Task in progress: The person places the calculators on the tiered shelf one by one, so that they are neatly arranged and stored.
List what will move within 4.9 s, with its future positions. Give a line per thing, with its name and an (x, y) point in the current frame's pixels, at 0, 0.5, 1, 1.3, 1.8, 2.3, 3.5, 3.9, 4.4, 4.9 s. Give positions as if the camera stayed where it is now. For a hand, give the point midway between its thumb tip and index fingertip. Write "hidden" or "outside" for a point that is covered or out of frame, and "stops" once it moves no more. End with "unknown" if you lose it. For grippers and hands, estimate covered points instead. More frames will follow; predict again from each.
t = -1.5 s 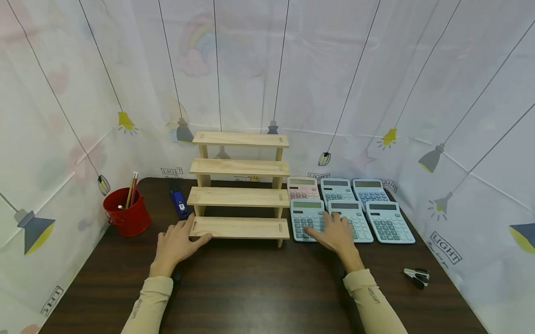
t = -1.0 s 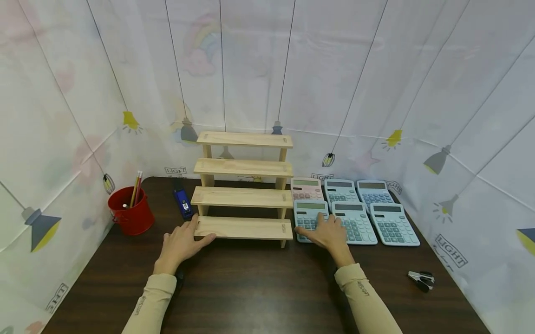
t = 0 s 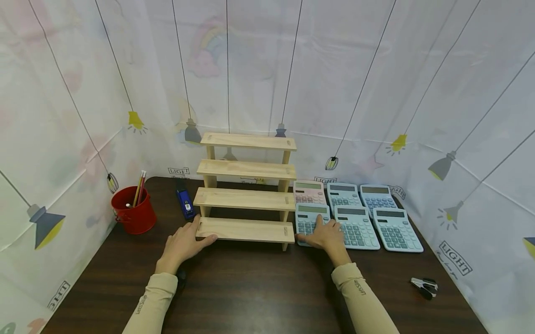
light blue calculator: (314, 225) (314, 226) (317, 222) (321, 217) (321, 197) (313, 172) (296, 146) (288, 143) (277, 139) (269, 139)
right hand: (317, 223) (317, 224) (321, 219) (324, 214) (325, 195) (318, 174) (300, 148) (294, 145) (282, 143) (277, 145)

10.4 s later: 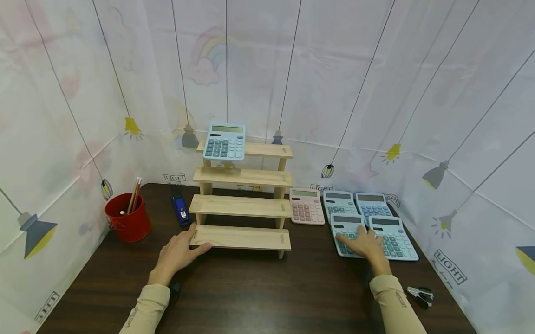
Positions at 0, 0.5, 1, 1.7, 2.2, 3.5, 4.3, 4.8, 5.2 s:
light blue calculator: (351, 236) (350, 236) (349, 237) (344, 236) (338, 215) (311, 163) (291, 150) (283, 148) (278, 146)
right hand: (357, 229) (356, 232) (355, 234) (349, 231) (343, 214) (317, 164) (299, 154) (292, 150) (287, 148)

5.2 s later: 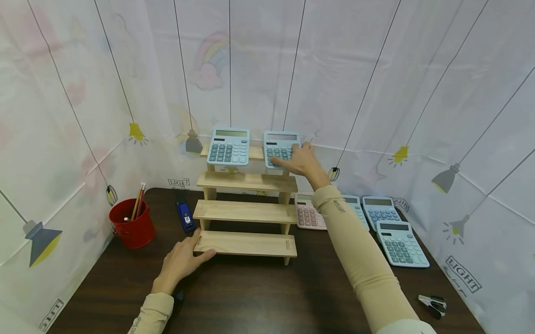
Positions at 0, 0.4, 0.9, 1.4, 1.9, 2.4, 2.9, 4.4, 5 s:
light blue calculator: (283, 149) (277, 148) (271, 147) stops
right hand: (292, 151) (287, 150) (281, 149) (277, 150) (293, 149) (329, 171) (365, 200) (405, 234) (401, 240)

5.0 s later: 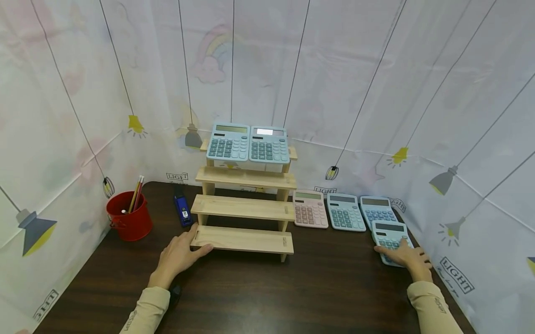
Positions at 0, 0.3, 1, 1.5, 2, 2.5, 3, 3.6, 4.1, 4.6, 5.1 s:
light blue calculator: (394, 243) (392, 245) (383, 249) (369, 246) (349, 232) (327, 210) (307, 193) (291, 188) (279, 188) (274, 185) (271, 182)
right hand: (397, 240) (396, 241) (387, 247) (375, 244) (355, 230) (334, 209) (315, 194) (300, 190) (289, 189) (284, 186) (279, 182)

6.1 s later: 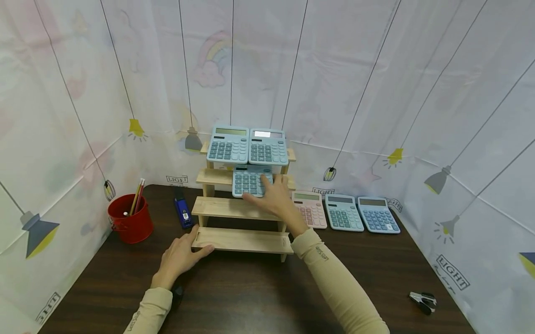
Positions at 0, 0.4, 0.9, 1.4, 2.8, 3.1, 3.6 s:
light blue calculator: (252, 181) (243, 178) (230, 176) stops
right hand: (262, 183) (255, 183) (244, 182) (239, 179) (307, 196) (322, 202) (319, 206)

